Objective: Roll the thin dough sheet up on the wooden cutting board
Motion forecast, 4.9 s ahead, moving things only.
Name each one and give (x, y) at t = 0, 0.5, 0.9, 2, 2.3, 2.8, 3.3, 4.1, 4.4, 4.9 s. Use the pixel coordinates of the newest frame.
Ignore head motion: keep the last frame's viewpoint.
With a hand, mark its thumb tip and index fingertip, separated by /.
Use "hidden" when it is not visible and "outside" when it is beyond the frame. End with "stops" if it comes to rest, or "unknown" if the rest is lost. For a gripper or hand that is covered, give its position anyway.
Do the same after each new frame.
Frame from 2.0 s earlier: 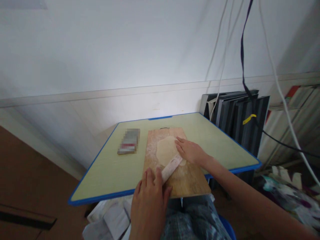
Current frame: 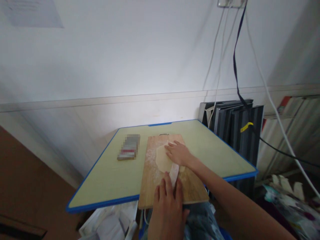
floured wooden rolling pin: (174, 173) (167, 170) (176, 174) (169, 174) (170, 174) (172, 173) (169, 173) stops
left hand: (181, 209)/(180, 181) (169, 202)/(173, 175) (191, 213)/(188, 183) (175, 204)/(174, 176) (177, 206)/(176, 179) (177, 205)/(176, 178) (175, 203)/(175, 177) (176, 196)/(177, 207) (175, 197)/(177, 207) (173, 198)/(175, 208)
right hand: (167, 152)/(165, 149) (157, 151)/(157, 148) (170, 152)/(167, 149) (161, 152)/(160, 150) (162, 153)/(162, 153) (167, 152)/(167, 148) (164, 151)/(164, 147) stops

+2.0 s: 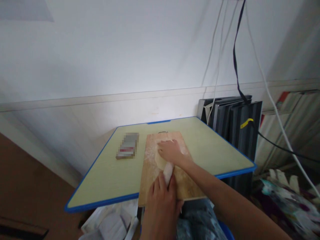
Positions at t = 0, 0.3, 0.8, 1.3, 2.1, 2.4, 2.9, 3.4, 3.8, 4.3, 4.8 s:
floured wooden rolling pin: (168, 171) (170, 171) (171, 171) (168, 170) (167, 172) (167, 171) (167, 171) (167, 171) (168, 171) (165, 169) (167, 156)
left hand: (174, 201)/(174, 174) (176, 202)/(175, 176) (176, 201)/(175, 176) (174, 200)/(174, 174) (175, 194)/(177, 204) (174, 194)/(176, 204) (172, 195)/(175, 205) (173, 195)/(177, 203) (170, 190)/(173, 200) (158, 182)/(163, 176) (160, 163)/(155, 158)
right hand: (160, 150)/(159, 148) (161, 151)/(160, 150) (166, 149)/(166, 146) (163, 149)/(163, 145) (163, 149)/(163, 145) (163, 149)/(163, 145) (163, 149)/(163, 146) (163, 149)/(163, 146) (163, 149)/(163, 146) (169, 151)/(166, 151) (179, 159)/(177, 151)

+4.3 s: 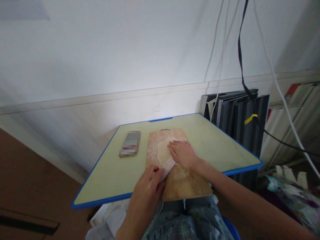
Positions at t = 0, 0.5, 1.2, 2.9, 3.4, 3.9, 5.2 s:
floured wooden rolling pin: (167, 167) (169, 154) (169, 148) (171, 149) (168, 147) (168, 158) (164, 149)
left hand: (161, 180)/(165, 174) (163, 160)/(157, 156) (162, 142)/(160, 139) unknown
right hand: (171, 149)/(168, 148) (181, 156)/(179, 149) (181, 141)/(183, 145) (179, 142)/(179, 144) (175, 141)/(175, 136) (176, 161)/(176, 147) (169, 145)/(170, 140)

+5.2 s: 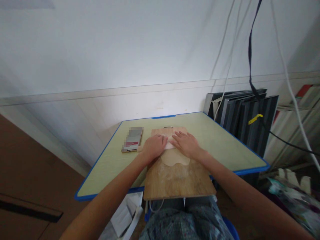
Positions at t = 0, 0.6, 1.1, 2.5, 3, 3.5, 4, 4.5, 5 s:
floured wooden rolling pin: (167, 146) (165, 154) (167, 141) (170, 145) (169, 139) (169, 144) (169, 140) stops
left hand: (167, 142)/(163, 141) (167, 157)/(166, 150) (157, 140)/(154, 137) unknown
right hand: (172, 142)/(173, 138) (176, 163)/(173, 150) (179, 138)/(175, 139) (188, 142)/(188, 145) (184, 131)/(186, 136) (184, 137)/(186, 141) (185, 132)/(187, 137) (187, 132)/(189, 138) (188, 131)/(189, 136)

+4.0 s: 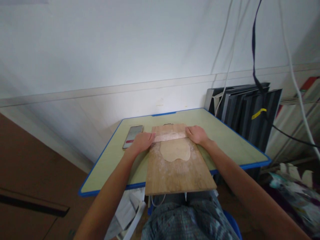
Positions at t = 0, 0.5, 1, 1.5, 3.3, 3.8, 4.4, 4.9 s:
thin dough sheet: (174, 147) (174, 147) (176, 147) (174, 140) stops
wooden cutting board: (177, 156) (177, 156) (176, 156) (175, 148) stops

